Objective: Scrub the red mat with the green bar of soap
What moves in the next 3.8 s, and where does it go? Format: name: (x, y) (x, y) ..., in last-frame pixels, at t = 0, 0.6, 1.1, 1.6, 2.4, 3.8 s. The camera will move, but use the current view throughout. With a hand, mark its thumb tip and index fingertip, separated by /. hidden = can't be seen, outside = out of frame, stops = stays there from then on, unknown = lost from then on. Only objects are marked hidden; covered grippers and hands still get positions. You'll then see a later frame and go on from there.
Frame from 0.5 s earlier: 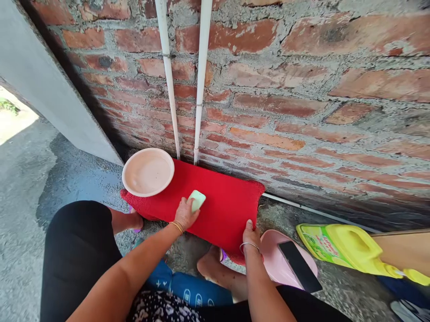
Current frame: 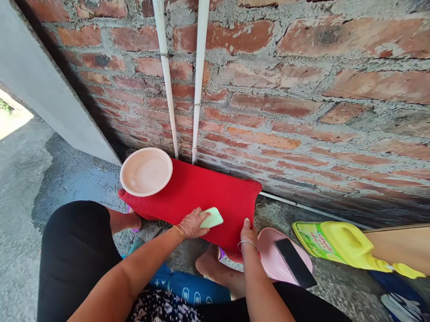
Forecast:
green bar of soap: (211, 218) (206, 205) (217, 221) (221, 223) (207, 195) (182, 172)
left hand: (206, 228)/(207, 212) (204, 216)/(203, 203) (212, 231)/(216, 216) (210, 215)/(208, 207) (205, 206)/(204, 193) (187, 177)/(180, 173)

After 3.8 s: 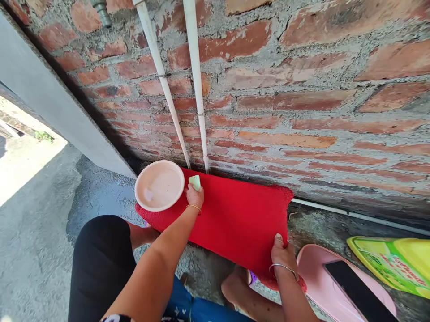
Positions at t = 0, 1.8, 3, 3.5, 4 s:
green bar of soap: (195, 183) hidden (191, 206) (204, 205) (230, 215)

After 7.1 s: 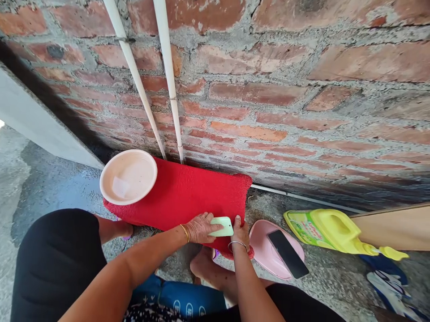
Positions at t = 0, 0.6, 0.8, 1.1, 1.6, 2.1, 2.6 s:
green bar of soap: (221, 227) (210, 207) (198, 179) (208, 179) (161, 185) (186, 194) (230, 234)
left hand: (210, 229)/(215, 214) (203, 214)/(203, 201) (199, 190)/(195, 182) (210, 187)/(204, 180) (166, 190)/(159, 184) (187, 204)/(183, 195) (223, 246)/(228, 231)
right hand: (239, 215)/(241, 222) (240, 216)/(241, 221) (240, 216)/(241, 221) (240, 216)/(241, 222) (240, 216)/(241, 221) (244, 218)/(239, 219) (253, 221)/(240, 220)

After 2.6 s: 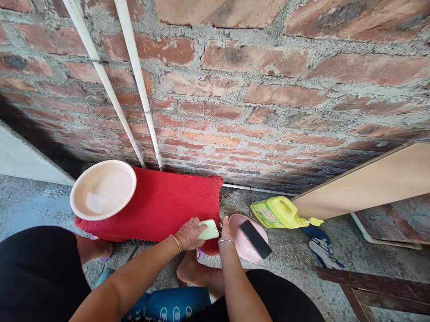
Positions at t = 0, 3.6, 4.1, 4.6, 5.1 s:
green bar of soap: (208, 230) (193, 246) (170, 200) (147, 189) (155, 181)
left hand: (203, 242)/(206, 227) (183, 250)/(185, 236) (173, 210)/(168, 203) (157, 192)/(151, 191) (162, 188)/(156, 183)

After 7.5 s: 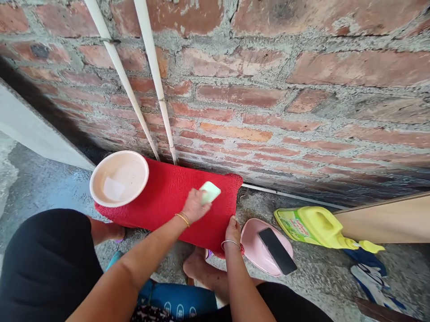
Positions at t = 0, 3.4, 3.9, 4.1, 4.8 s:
green bar of soap: (209, 193) (149, 204) (142, 210) (171, 226) (169, 233)
left hand: (204, 203)/(202, 194) (155, 212)/(151, 206) (148, 218)/(144, 212) (169, 243)/(168, 231) (164, 242)/(169, 230)

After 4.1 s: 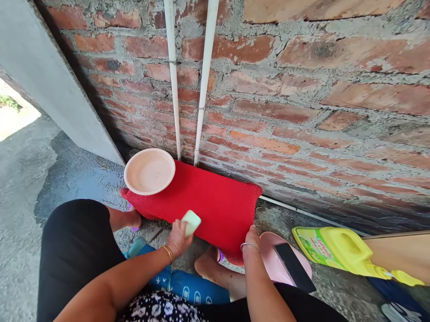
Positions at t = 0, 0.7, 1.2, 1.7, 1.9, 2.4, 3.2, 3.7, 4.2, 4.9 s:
green bar of soap: (190, 223) (191, 227) (201, 198) (227, 208) (195, 201) (205, 211) (223, 228) (196, 195) (208, 191) (213, 189)
left hand: (188, 238)/(187, 227) (187, 234)/(192, 224) (174, 199)/(176, 192) (177, 199)/(179, 190) stops
right hand: (252, 226)/(246, 227) (190, 236)/(191, 222) (194, 201)/(201, 195) (215, 207)/(224, 205) (190, 205)/(196, 197) unknown

